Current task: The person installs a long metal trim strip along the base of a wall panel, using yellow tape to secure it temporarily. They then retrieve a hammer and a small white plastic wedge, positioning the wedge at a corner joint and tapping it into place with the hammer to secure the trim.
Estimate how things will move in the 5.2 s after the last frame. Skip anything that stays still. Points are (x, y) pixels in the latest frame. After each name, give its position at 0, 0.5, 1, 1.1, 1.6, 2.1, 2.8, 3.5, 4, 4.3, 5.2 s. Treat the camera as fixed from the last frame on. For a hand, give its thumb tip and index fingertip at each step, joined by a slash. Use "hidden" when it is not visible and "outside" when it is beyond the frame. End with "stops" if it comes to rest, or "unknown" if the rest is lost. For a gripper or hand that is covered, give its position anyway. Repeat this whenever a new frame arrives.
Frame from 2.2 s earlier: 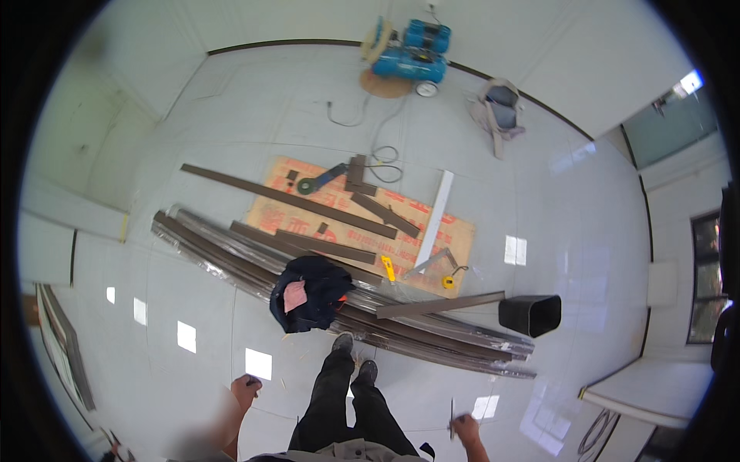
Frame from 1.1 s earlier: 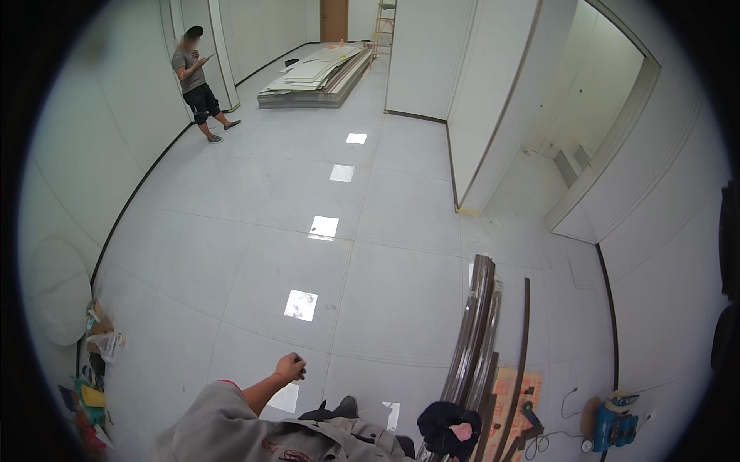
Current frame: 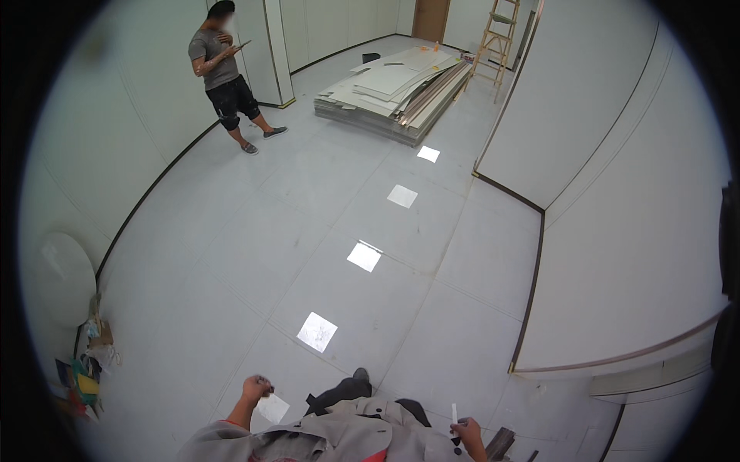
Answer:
short white plastic strip: (454, 417) (475, 278) (480, 180) (481, 167) (482, 121) (494, 104) (526, 105) (531, 124) (533, 135) (535, 142) (535, 145)
small black hand tool: (264, 386) (315, 240) (352, 159) (362, 126) (400, 104) (442, 87) (479, 75) (524, 102) (525, 126) (527, 134) (530, 140)
left hand: (268, 385)/(268, 384) (319, 241)/(318, 242) (355, 159)/(354, 160) (364, 127)/(363, 127) (400, 104)/(401, 105) (435, 78)/(435, 78) (480, 76)/(479, 77) (525, 102)/(524, 103) (526, 127)/(525, 128) (528, 135)/(528, 136) (531, 140)/(531, 141)
right hand: (451, 426)/(457, 424) (473, 277)/(473, 286) (480, 179)/(481, 184) (475, 181)/(474, 185) (482, 120)/(482, 124) (493, 102)/(493, 106) (525, 103)/(525, 106) (533, 115)/(533, 118) (532, 133)/(531, 135) (534, 141)/(533, 142) (534, 143)/(534, 145)

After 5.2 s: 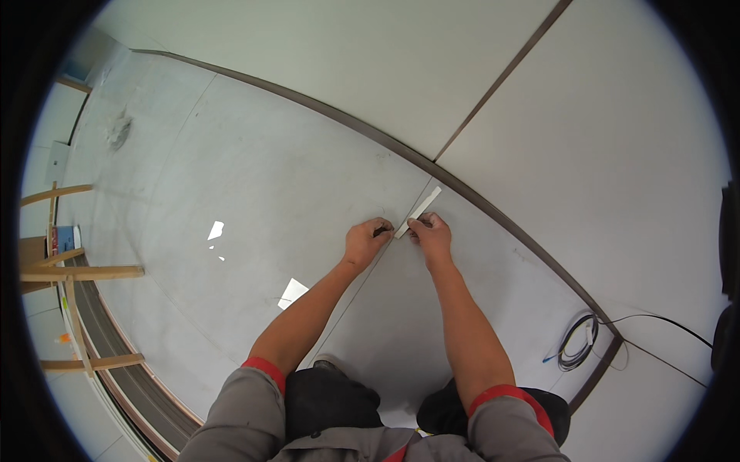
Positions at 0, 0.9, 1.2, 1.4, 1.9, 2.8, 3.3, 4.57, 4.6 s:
short white plastic strip: (417, 213) (415, 201) (416, 201) (417, 201) (418, 201) (423, 204) (424, 203) (423, 229) (424, 227)
small black hand tool: (380, 231) (378, 238) (380, 233) (383, 231) (391, 231) (398, 233) (398, 234) (404, 235) (404, 235)
left hand: (391, 234)/(389, 229) (387, 240)/(386, 234) (389, 234)/(387, 229) (391, 233)/(390, 228) (396, 232)/(395, 228) (401, 235)/(401, 232) (401, 235)/(401, 234) (409, 236)/(407, 235) (408, 237)/(406, 235)
right hand: (410, 220)/(413, 220) (411, 208)/(410, 210) (413, 208)/(412, 209) (413, 208)/(413, 208) (414, 209)/(414, 209) (418, 212)/(420, 213) (420, 213)/(423, 215) (419, 251)/(425, 248) (420, 247)/(426, 243)

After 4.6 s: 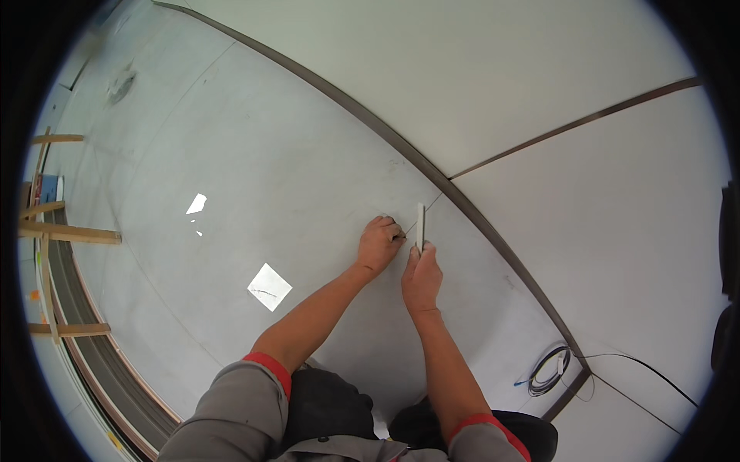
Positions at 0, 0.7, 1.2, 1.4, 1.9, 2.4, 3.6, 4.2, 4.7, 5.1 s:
short white plastic strip: (420, 232) (431, 228) (411, 242) (419, 231) (419, 241) (416, 234) (423, 221) (432, 224) (444, 242) (443, 240)
small black hand tool: (398, 237) (399, 237) (397, 239) (398, 238) (399, 240) (398, 240) (397, 237) (401, 240) (400, 241) (402, 223)
left hand: (401, 239)/(400, 237) (401, 242)/(398, 239) (403, 241)/(403, 236) (403, 242)/(403, 238) (403, 242)/(404, 239) (401, 243)/(402, 239) (400, 242)/(404, 233) (403, 243)/(404, 237) (401, 244)/(404, 233) (402, 230)/(411, 223)
right hand: (413, 251)/(419, 248) (420, 247)/(423, 247) (407, 260)/(414, 261) (412, 253)/(420, 255) (412, 256)/(416, 257) (410, 254)/(415, 255) (417, 234)/(415, 239) (424, 234)/(419, 242) (434, 254)/(430, 260) (433, 253)/(429, 260)

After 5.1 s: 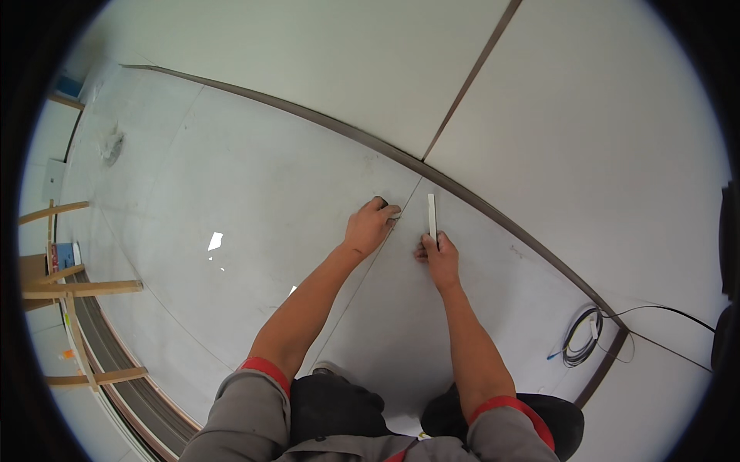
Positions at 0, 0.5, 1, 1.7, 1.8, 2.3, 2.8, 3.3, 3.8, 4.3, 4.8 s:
short white plastic strip: (432, 222) (434, 222) (433, 221) (427, 222) (426, 223) (415, 222) (405, 225) (406, 231) (421, 222) (418, 208) (417, 212)
small black hand tool: (387, 214) (373, 209) hidden hidden hidden (383, 230) (391, 229) stops
left hand: (389, 221)/(396, 212) (380, 217)/(382, 211) (387, 227)/(383, 223) (383, 231)/(383, 228) (386, 231)/(384, 228) (392, 233)/(392, 228) (395, 233)/(393, 229) stops
right hand: (425, 236)/(423, 245) (427, 236)/(425, 244) (426, 236)/(424, 244) (421, 237)/(419, 245) (421, 238)/(419, 245) (415, 238)/(417, 243) (403, 247)/(410, 245) (406, 250)/(413, 247) (421, 228)/(416, 233) (415, 215)/(416, 222) (414, 217)/(418, 220)

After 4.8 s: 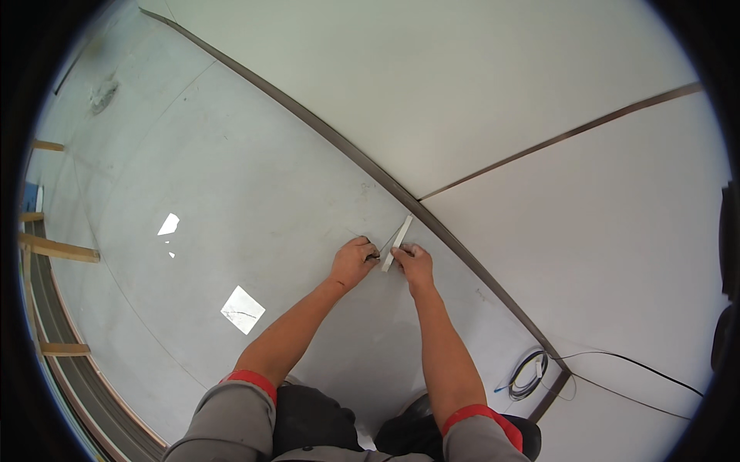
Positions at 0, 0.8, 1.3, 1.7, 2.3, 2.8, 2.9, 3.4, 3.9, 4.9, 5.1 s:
short white plastic strip: (397, 244) (390, 320) (404, 279) (388, 242) (393, 233) (395, 233) (394, 232) (400, 228) (401, 226) (400, 229) (376, 248)
small black hand tool: (371, 256) (376, 252) (352, 273) (332, 269) (330, 269) (347, 255) (361, 243) (381, 236) (385, 235) (379, 229) (370, 233)
left hand: (376, 262)/(374, 257) (378, 260)/(379, 252) (356, 278)/(353, 273) (342, 274)/(340, 271) (344, 272)/(338, 272) (360, 260)/(356, 257) (372, 250)/(368, 244) (387, 249)/(379, 241) (384, 246)/(381, 236) (389, 243)/(378, 232) (377, 244)/(369, 233)
right hand: (393, 248)/(395, 251) (390, 325)/(396, 323) (398, 280)/(401, 277) (390, 244)/(388, 244) (394, 237)/(392, 238) (394, 236)/(391, 237) (393, 236)/(390, 237) (396, 240)/(394, 237) (394, 251)/(398, 239) (473, 417)/(474, 405) (487, 458)/(491, 458)

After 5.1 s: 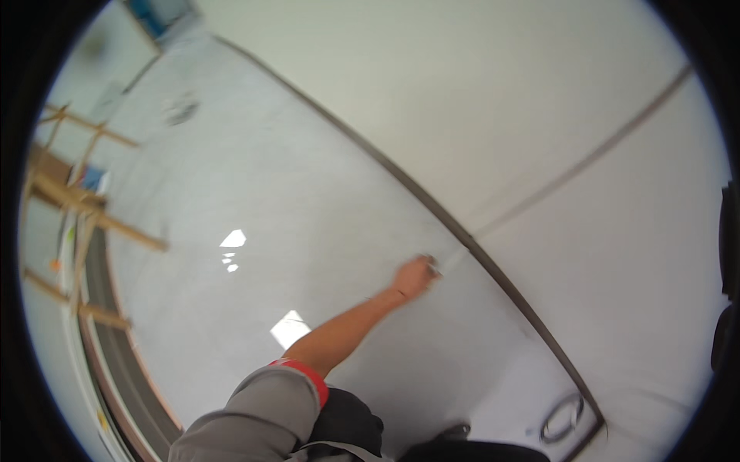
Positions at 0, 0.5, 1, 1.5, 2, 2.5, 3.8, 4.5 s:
small black hand tool: (432, 266) (412, 357) outside hidden hidden hidden hidden hidden
left hand: (437, 276)/(432, 266) outside outside unknown

